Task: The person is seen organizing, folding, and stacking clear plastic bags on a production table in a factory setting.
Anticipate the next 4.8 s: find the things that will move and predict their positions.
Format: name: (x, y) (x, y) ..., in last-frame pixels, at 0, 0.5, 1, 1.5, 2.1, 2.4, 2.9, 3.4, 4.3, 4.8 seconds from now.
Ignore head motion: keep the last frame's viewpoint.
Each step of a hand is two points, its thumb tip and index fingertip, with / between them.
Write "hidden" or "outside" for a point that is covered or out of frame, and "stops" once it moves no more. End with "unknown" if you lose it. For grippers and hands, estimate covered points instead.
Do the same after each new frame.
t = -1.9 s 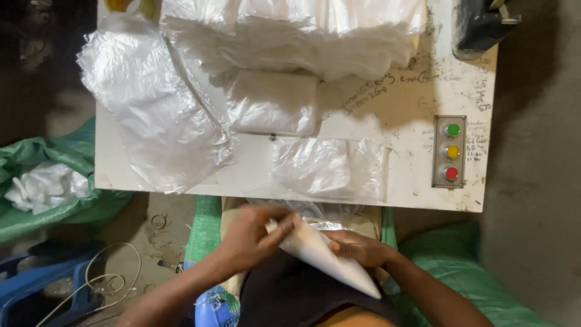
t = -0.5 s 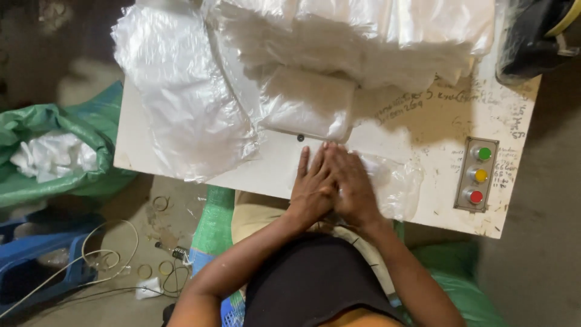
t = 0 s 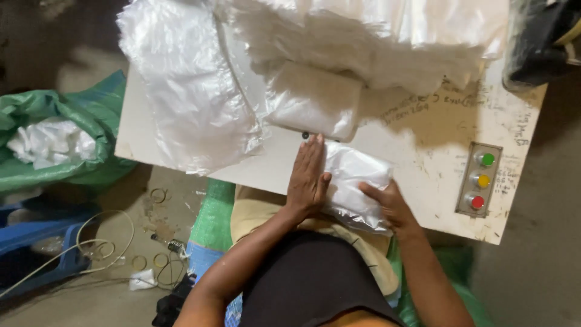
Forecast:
folded bundle of plastic bags: (352, 180) (359, 187) (379, 188) (526, 220) (409, 208) (411, 201) (412, 184) (411, 183) (446, 168) (393, 178)
bag bundle in clear sleeve: (356, 195) (343, 214) (363, 204) (495, 229) (402, 233) (405, 229) hidden hidden hidden hidden
clear plastic packing bag: hidden hidden (187, 88) (354, 189) (358, 172) (373, 186) (388, 144) (404, 152) (448, 163) (404, 182)
left hand: (333, 175)/(322, 139) (324, 182)/(322, 162) (203, 115)/(201, 123) (349, 152)/(376, 162) (335, 187)/(324, 185) (349, 179)/(344, 181) (369, 171)/(380, 160) (401, 183)/(402, 184) (434, 231)/(439, 233) (392, 219)/(399, 187)
right hand: (359, 181)/(366, 162) (359, 200)/(362, 182) (399, 181)/(402, 171) (504, 224)/(522, 213) (403, 206)/(427, 191) (398, 212)/(413, 185) (388, 203)/(396, 197) (403, 201)/(404, 203) (447, 177)/(422, 190) (451, 169)/(439, 163)

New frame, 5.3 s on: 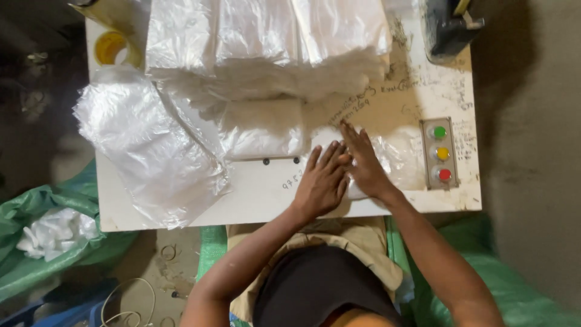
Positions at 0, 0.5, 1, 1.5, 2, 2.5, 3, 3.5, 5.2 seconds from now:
folded bundle of plastic bags: (354, 168) (348, 201) (344, 217) (303, 186) (296, 185) (332, 189) (310, 90) (268, 16) (266, 28)
clear plastic packing bag: (372, 165) (349, 188) (344, 215) (303, 185) (294, 185) (330, 190) (305, 92) (267, 16) hidden
left hand: (349, 178)/(350, 152) (348, 177)/(346, 164) (346, 192)/(336, 182) (302, 201)/(298, 192) (314, 199)/(308, 192) (330, 200)/(328, 198) (218, 125)/(212, 93) (210, 25)/(203, 0) outside
right hand: (339, 158)/(345, 125) (360, 175)/(361, 163) (354, 190)/(362, 192) (511, 7)/(490, 19) (468, 75)/(459, 73) (334, 187)/(342, 200) (300, 80)/(315, 41) (228, 18)/outside outside

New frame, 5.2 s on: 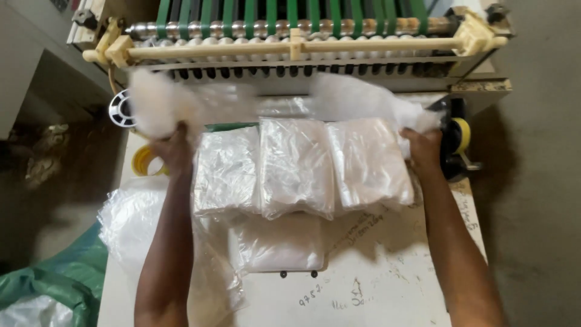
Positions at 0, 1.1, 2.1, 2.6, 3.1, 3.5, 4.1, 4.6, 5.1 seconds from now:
bundle of clear plastic bags: (163, 104) (391, 274) (358, 311) outside (385, 318) outside outside outside outside
bundle of clear plastic bags: (372, 100) (430, 323) stops
clear plastic packing bag: hidden hidden hidden (165, 285) (244, 313) (332, 307) (316, 312) (308, 317) (342, 323)
left hand: (190, 121)/(168, 116) (358, 326)/(349, 300) outside/(327, 303) (210, 300)/(202, 305) (281, 326)/(288, 312) (293, 297)/(322, 294) (288, 322)/(288, 321) outside outside
right hand: (396, 129)/(408, 128) (373, 293)/(389, 271) (372, 323)/(366, 302) outside/(351, 318) (389, 326)/(393, 311) outside outside/(390, 326) outside outside

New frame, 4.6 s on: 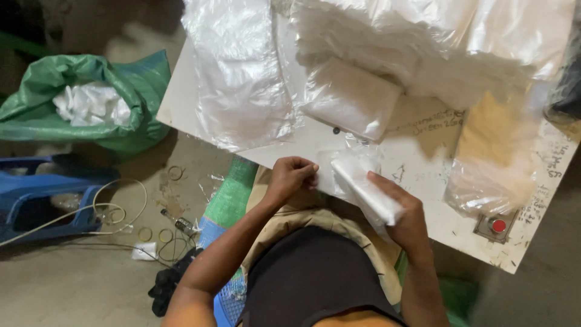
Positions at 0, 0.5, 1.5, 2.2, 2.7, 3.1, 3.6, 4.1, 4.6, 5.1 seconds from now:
bundle of clear plastic bags: (368, 191) (413, 208) (435, 182) (350, 175) (353, 169) (351, 164) stops
bundle of clear plastic bags: (497, 159) (497, 159) (497, 159) (497, 159) (485, 159) (474, 181) outside (442, 179) (432, 226) (335, 174)
clear plastic packing bag: (345, 168) (383, 176) (433, 171) (369, 188) (365, 175) (362, 168) stops
left hand: (318, 168)/(316, 168) (350, 181)/(348, 175) (403, 245)/(407, 245) (374, 180)/(389, 155) (368, 174)/(361, 142) (445, 186)/(429, 130) (504, 201)/(511, 191) (417, 178)/(406, 180) (433, 215)/(434, 206) (310, 181)/(305, 168)
right hand: (370, 207)/(367, 180) (420, 230)/(413, 206) (433, 187)/(400, 183) (350, 192)/(330, 198) (507, 138)/(547, 143) (481, 167)/(508, 153) (512, 215)/(548, 200) (442, 227)/(480, 202) (439, 219)/(444, 203) (342, 190)/(353, 170)

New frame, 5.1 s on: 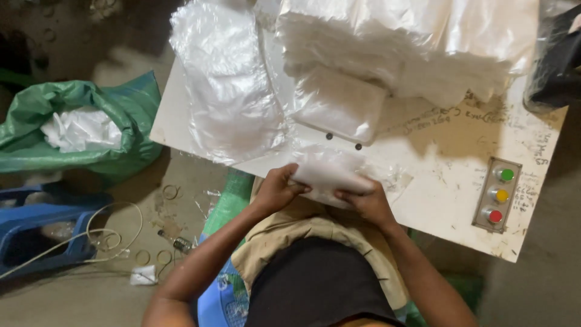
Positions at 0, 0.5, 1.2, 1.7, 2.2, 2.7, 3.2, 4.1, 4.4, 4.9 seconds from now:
bundle of clear plastic bags: (340, 173) (340, 173) (327, 197) (335, 203) (487, 223) (408, 210) hidden hidden hidden hidden
bundle of clear plastic bags: (331, 180) (327, 175) (340, 177) (349, 193) (520, 218) (416, 195) (403, 197) (415, 178) (449, 165) (411, 183)
clear plastic packing bag: hidden hidden hidden (221, 78) (377, 171) (371, 160) (385, 168) (410, 164) (448, 165) (418, 182)
left hand: (307, 189)/(301, 177) (328, 170)/(329, 141) (317, 183)/(315, 163) (229, 105)/(227, 109) (358, 144)/(382, 155) (355, 157)/(352, 161) (371, 172)/(379, 163) (438, 194)/(438, 193) (442, 236)/(446, 234) (399, 225)/(404, 194)
right hand: (340, 196)/(349, 174) (314, 179)/(328, 150) (356, 201)/(346, 181) (363, 201)/(358, 178) (504, 235)/(539, 222) (420, 221)/(432, 192) (397, 220)/(402, 199) (424, 204)/(428, 197) (423, 189)/(421, 190) (472, 175)/(479, 168)

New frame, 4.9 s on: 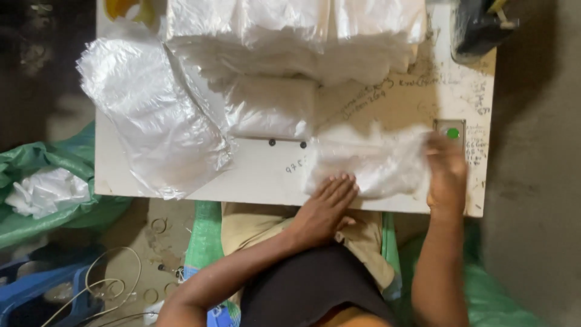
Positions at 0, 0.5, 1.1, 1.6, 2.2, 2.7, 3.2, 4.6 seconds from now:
bundle of clear plastic bags: (363, 171) (369, 160) (350, 209) (341, 223) (286, 172) (290, 168) (302, 168) outside
clear plastic packing bag: (370, 168) (382, 160) (352, 202) (341, 223) (286, 172) (290, 168) (302, 168) outside
left hand: (360, 216)/(360, 183) (354, 174)/(357, 149) (359, 178)/(357, 173) (350, 199)/(342, 178) (285, 193)/(281, 185) (292, 187)/(285, 181) (330, 191)/(329, 188) outside
right hand: (420, 148)/(426, 138) (346, 157)/(366, 125) (370, 180)/(368, 169) (353, 200)/(362, 208) outside/(510, 18) (510, 45)/(504, 51) (336, 176)/(346, 183) (256, 13)/outside

